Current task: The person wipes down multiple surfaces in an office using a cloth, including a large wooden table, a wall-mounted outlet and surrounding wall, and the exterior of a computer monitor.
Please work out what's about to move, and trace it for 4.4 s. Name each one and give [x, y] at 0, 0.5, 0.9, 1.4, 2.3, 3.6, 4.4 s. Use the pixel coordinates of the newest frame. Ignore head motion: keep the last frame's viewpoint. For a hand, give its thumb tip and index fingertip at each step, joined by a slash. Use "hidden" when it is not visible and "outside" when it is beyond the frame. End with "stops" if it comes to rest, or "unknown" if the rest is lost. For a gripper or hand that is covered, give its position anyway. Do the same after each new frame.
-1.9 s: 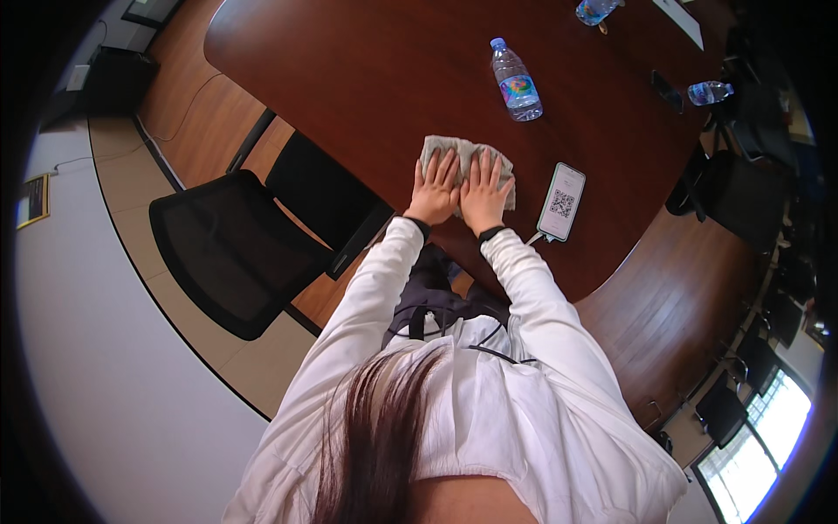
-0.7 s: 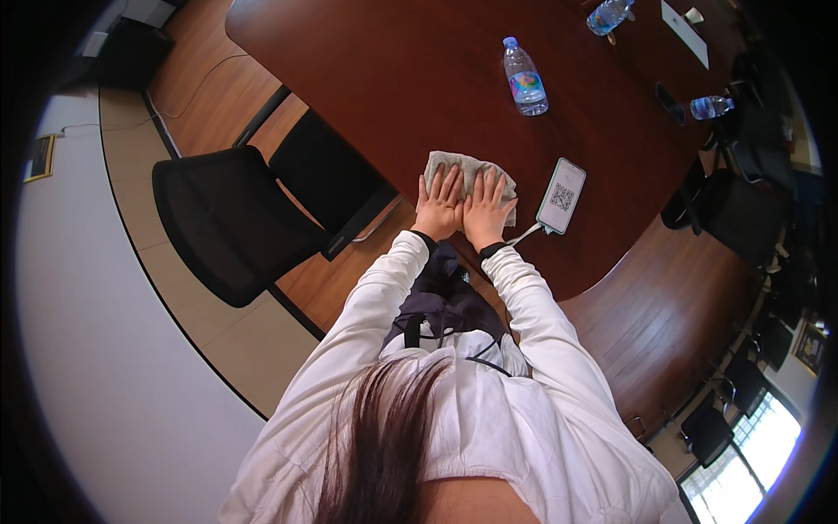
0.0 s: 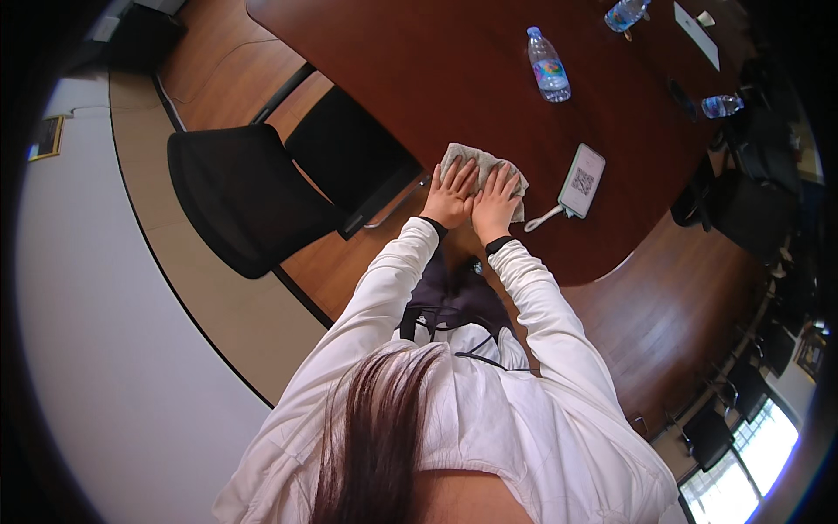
light gray cleaning cloth: [483, 177] [435, 101] [440, 121] [475, 182] [456, 106] [467, 112] [480, 192]
left hand: [474, 196]/[475, 168] [428, 116]/[424, 92] [434, 138]/[431, 112] [466, 203]/[468, 173] [448, 123]/[446, 97] [458, 125]/[460, 101] [476, 213]/[482, 184]
right hand: [480, 192]/[495, 166] [434, 115]/[445, 91] [440, 136]/[452, 111] [473, 198]/[487, 174] [455, 118]/[466, 96] [465, 125]/[482, 105] [482, 209]/[499, 188]

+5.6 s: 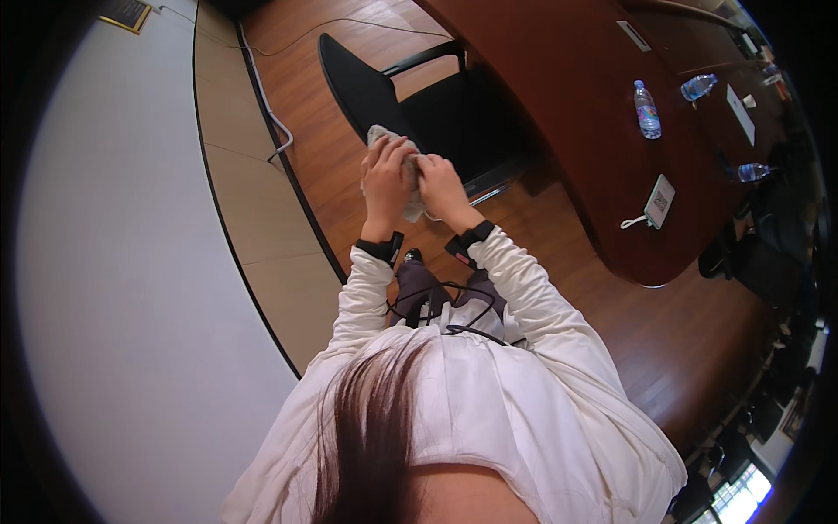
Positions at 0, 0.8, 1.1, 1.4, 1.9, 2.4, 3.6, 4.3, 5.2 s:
light gray cleaning cloth: [401, 168] [335, 169] [322, 167] [335, 165] [295, 238] [277, 283] [268, 302] [272, 311] [237, 249]
left hand: [405, 160]/[410, 150] [332, 177]/[336, 155] [324, 179]/[300, 157] [324, 177]/[305, 158] [300, 261]/[282, 242] [289, 300]/[273, 291] [294, 308]/[277, 317] [295, 317]/[279, 324] [256, 257]/[244, 263]
right hand: [418, 173]/[415, 159] [352, 180]/[340, 159] [348, 173]/[335, 148] [360, 170]/[345, 147] [314, 223]/[292, 218] [290, 269]/[281, 276] [267, 300]/[272, 296] [272, 308]/[271, 303] [240, 245]/[238, 244]

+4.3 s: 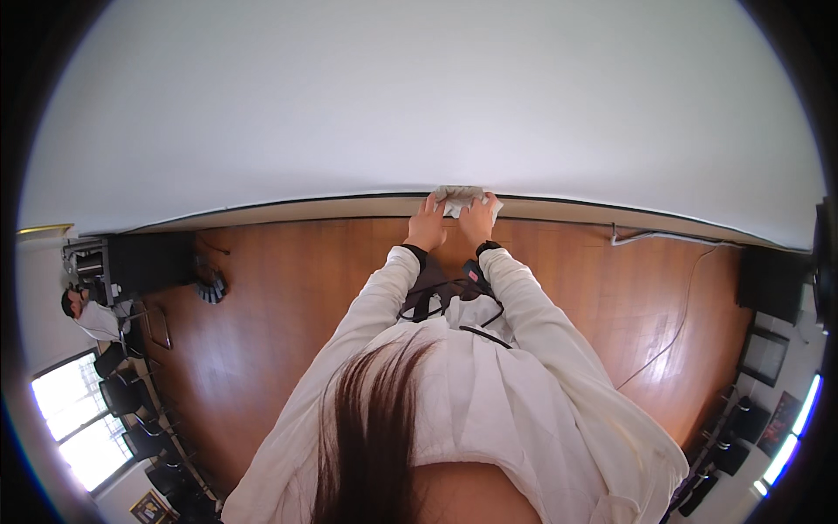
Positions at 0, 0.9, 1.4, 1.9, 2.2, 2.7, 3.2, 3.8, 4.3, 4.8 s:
light gray cleaning cloth: [462, 200] [553, 202] [548, 204] [600, 208] [618, 208] [614, 208] [656, 215] [667, 218] [682, 221] [699, 223]
left hand: [440, 229]/[443, 199] [528, 227]/[532, 200] [523, 227]/[530, 200] [576, 234]/[586, 208] [604, 236]/[606, 210] [603, 235]/[600, 207] [647, 242]/[645, 216] [662, 238]/[659, 219] [678, 241]/[676, 222] [697, 242]/[694, 225]
right hand: [465, 206]/[471, 201] [554, 211]/[558, 205] [548, 210]/[554, 203] [600, 210]/[603, 206] [619, 212]/[619, 210] [617, 213]/[618, 210] [660, 218]/[658, 215] [670, 220]/[667, 217] [686, 223]/[682, 221] [703, 225]/[700, 221]

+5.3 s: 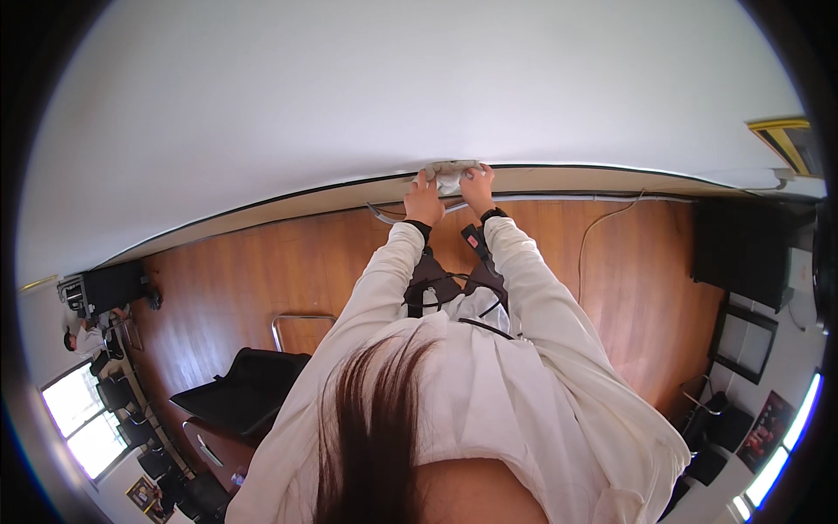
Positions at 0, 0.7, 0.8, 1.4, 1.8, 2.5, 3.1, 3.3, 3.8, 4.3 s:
light gray cleaning cloth: [449, 176] [532, 173] [532, 173] [526, 172] [590, 172] [609, 175] [618, 175] [642, 174] [670, 178] [635, 175]
left hand: [439, 205]/[434, 177] [520, 202]/[514, 174] [519, 199]/[514, 173] [526, 202]/[513, 173] [585, 199]/[581, 172] [598, 199]/[596, 177] [612, 198]/[606, 175] [636, 196]/[632, 173] [665, 198]/[664, 178] [628, 198]/[623, 177]
right hand: [462, 178]/[465, 170] [544, 178]/[543, 169] [543, 178]/[544, 169] [534, 173]/[537, 168] [594, 175]/[592, 169] [607, 173]/[605, 172] [623, 171]/[618, 171] [645, 173]/[640, 171] [674, 178]/[668, 173] [638, 172]/[635, 169]

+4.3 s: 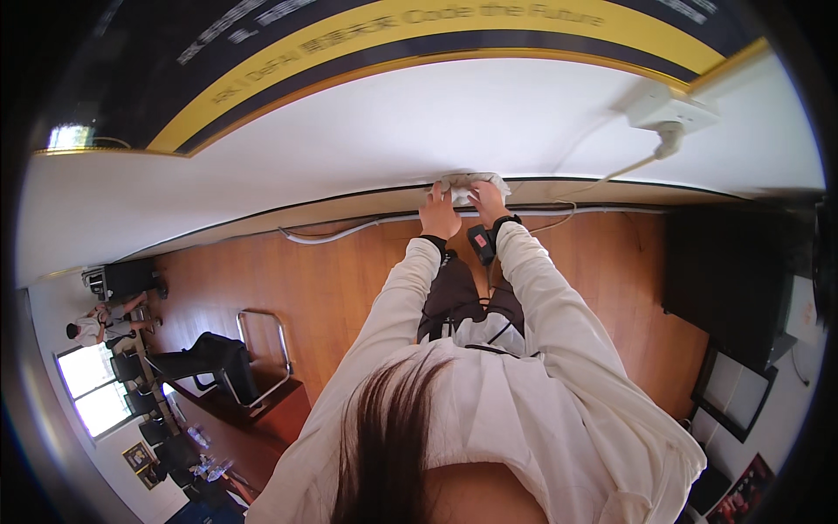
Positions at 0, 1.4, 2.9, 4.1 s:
light gray cleaning cloth: [469, 186] [600, 233] [605, 184] [718, 197]
left hand: [454, 216]/[448, 191] [527, 248]/[547, 237] [580, 221]/[583, 200] [647, 214]/[645, 197]
right hand: [474, 181]/[473, 178] [600, 236]/[602, 234] [589, 178]/[585, 171] [705, 202]/[707, 195]

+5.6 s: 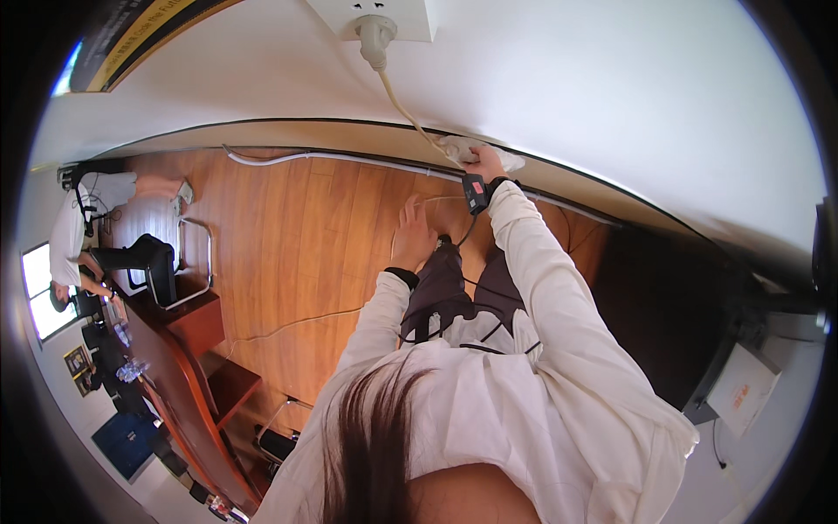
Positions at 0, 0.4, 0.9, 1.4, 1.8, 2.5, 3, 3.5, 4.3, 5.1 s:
light gray cleaning cloth: [479, 153] [599, 190] [558, 181] [626, 207] [592, 196] [626, 202] [517, 154] [636, 193] [569, 96] [593, 154]
left hand: [432, 231]/[425, 201] [466, 228]/[467, 201] [510, 278]/[512, 253] [533, 262]/[538, 243] [571, 228]/[565, 224] [620, 207]/[612, 199] [507, 162]/[498, 153] [628, 200]/[628, 186] [543, 102]/[532, 89] [583, 168]/[575, 153]
right hand: [463, 155]/[464, 151] [581, 181]/[584, 176] [542, 183]/[547, 173] [606, 208]/[613, 197] [580, 205]/[582, 194] [626, 199]/[623, 196] [523, 156]/[517, 152] [636, 202]/[631, 197] [573, 105]/[555, 111] [571, 183]/[585, 165]

